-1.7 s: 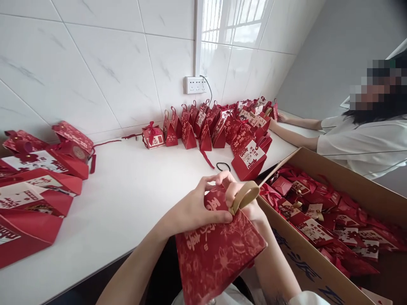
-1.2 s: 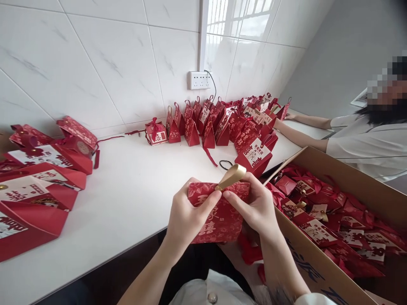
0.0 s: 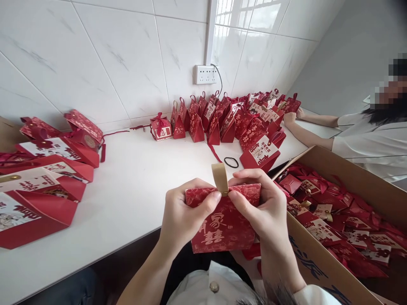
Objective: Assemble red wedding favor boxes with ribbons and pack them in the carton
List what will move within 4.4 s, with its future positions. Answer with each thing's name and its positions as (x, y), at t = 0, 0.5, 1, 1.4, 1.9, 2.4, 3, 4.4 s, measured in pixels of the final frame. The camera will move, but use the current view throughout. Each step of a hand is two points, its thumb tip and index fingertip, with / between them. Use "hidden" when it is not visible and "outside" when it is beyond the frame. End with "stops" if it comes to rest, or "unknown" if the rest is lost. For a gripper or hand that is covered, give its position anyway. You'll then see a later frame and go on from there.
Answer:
red floral favor box with gold strap: (223, 220) (224, 228) (227, 227) (233, 229) (234, 239) (242, 242) (230, 227) (219, 224)
left hand: (217, 190)/(220, 196) (219, 191)/(221, 197) (223, 192)/(224, 195) (228, 195)/(231, 191) (219, 181)/(219, 186) (218, 168)/(222, 185) (224, 186)/(223, 186) (218, 199)/(214, 194)
right hand: (228, 189)/(234, 178) (229, 190)/(235, 191) (232, 189)/(239, 192) (235, 192)/(240, 194) (229, 199)/(235, 198) (235, 200)/(241, 201) (235, 183)/(241, 189) (223, 193)/(231, 194)

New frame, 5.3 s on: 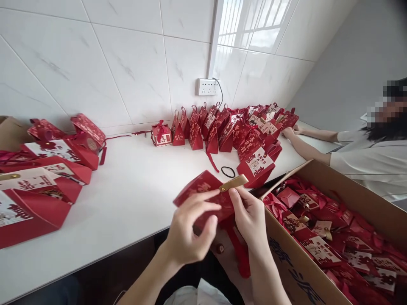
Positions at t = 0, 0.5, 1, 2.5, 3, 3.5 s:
red floral favor box with gold strap: (205, 202) (233, 232) hidden hidden outside outside
left hand: (213, 216)/(221, 206) (236, 221)/(231, 220) (225, 200)/(225, 191) (221, 197)/(224, 194) stops
right hand: (230, 189)/(224, 198) (249, 220)/(248, 226) unknown

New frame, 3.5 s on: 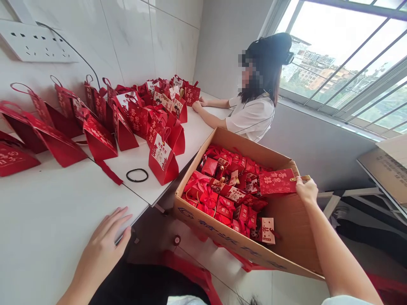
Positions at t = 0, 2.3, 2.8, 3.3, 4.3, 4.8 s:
left hand: (128, 229)/(132, 216) (131, 236)/(137, 222) unknown

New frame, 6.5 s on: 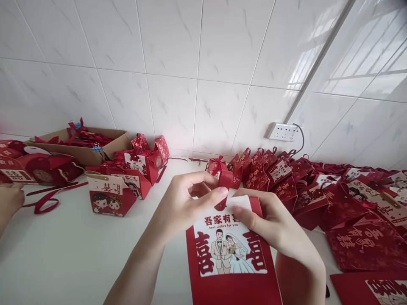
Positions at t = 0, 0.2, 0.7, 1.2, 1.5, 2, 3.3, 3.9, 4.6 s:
red favor box with bride-and-groom card and red strap: (230, 250) (230, 251) (240, 246) (240, 231) (249, 226) (258, 230) (250, 230) (242, 232) (248, 224)
left hand: (228, 188)/(224, 197) (226, 184)/(217, 198) (229, 189)/(205, 212) (235, 200)/(234, 201) (230, 201)/(233, 203) (237, 210)/(242, 209) (242, 197)/(233, 203) (242, 202)/(236, 195) (242, 200)/(239, 189)
right hand: (229, 208)/(226, 206) (232, 204)/(229, 203) (233, 204)/(236, 209) (236, 208)/(237, 203) (266, 207)/(263, 195) (270, 207)/(271, 210) (289, 183)/(280, 189) (283, 183)/(276, 189) (282, 182)/(277, 187)

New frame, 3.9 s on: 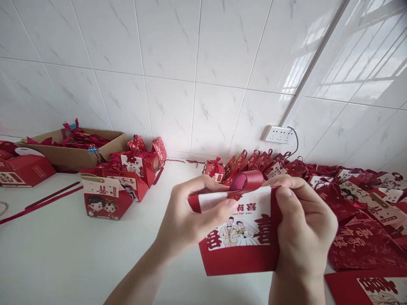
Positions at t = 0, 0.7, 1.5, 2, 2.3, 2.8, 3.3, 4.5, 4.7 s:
red favor box with bride-and-groom card and red strap: (238, 232) (243, 226) (245, 232) (237, 217) (242, 196) (239, 232) (234, 232) (240, 232) (244, 245)
left hand: (238, 203)/(232, 196) (239, 201)/(236, 190) (242, 203)/(236, 196) (225, 213)/(227, 211) (218, 210)/(230, 216) (238, 190)/(230, 192) (230, 192)/(223, 199) (227, 184)/(220, 202) (244, 200)/(237, 212)
right hand: (277, 184)/(271, 190) (277, 183)/(272, 188) (283, 183)/(276, 189) (262, 207)/(276, 206) (277, 239)/(273, 246) (269, 185)/(272, 189) (261, 183)/(263, 189) (258, 183)/(262, 186) (277, 201)/(277, 204)

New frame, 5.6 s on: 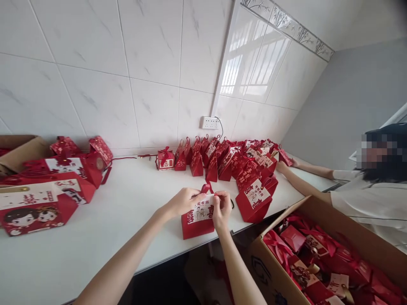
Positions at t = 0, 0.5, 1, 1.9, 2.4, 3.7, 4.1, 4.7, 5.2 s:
left hand: (208, 194)/(194, 203) (210, 193)/(208, 201) (216, 195)/(203, 200) (205, 195)/(199, 201) (205, 199)/(195, 199) (206, 197)/(198, 204) (205, 197)/(197, 205) (206, 197)/(201, 204) (205, 198)/(201, 204)
right hand: (217, 195)/(215, 196) (217, 199)/(220, 195) (204, 202)/(206, 203) (202, 199)/(205, 201) (203, 199)/(205, 202) (203, 202)/(205, 205) (205, 203)/(204, 205) stops

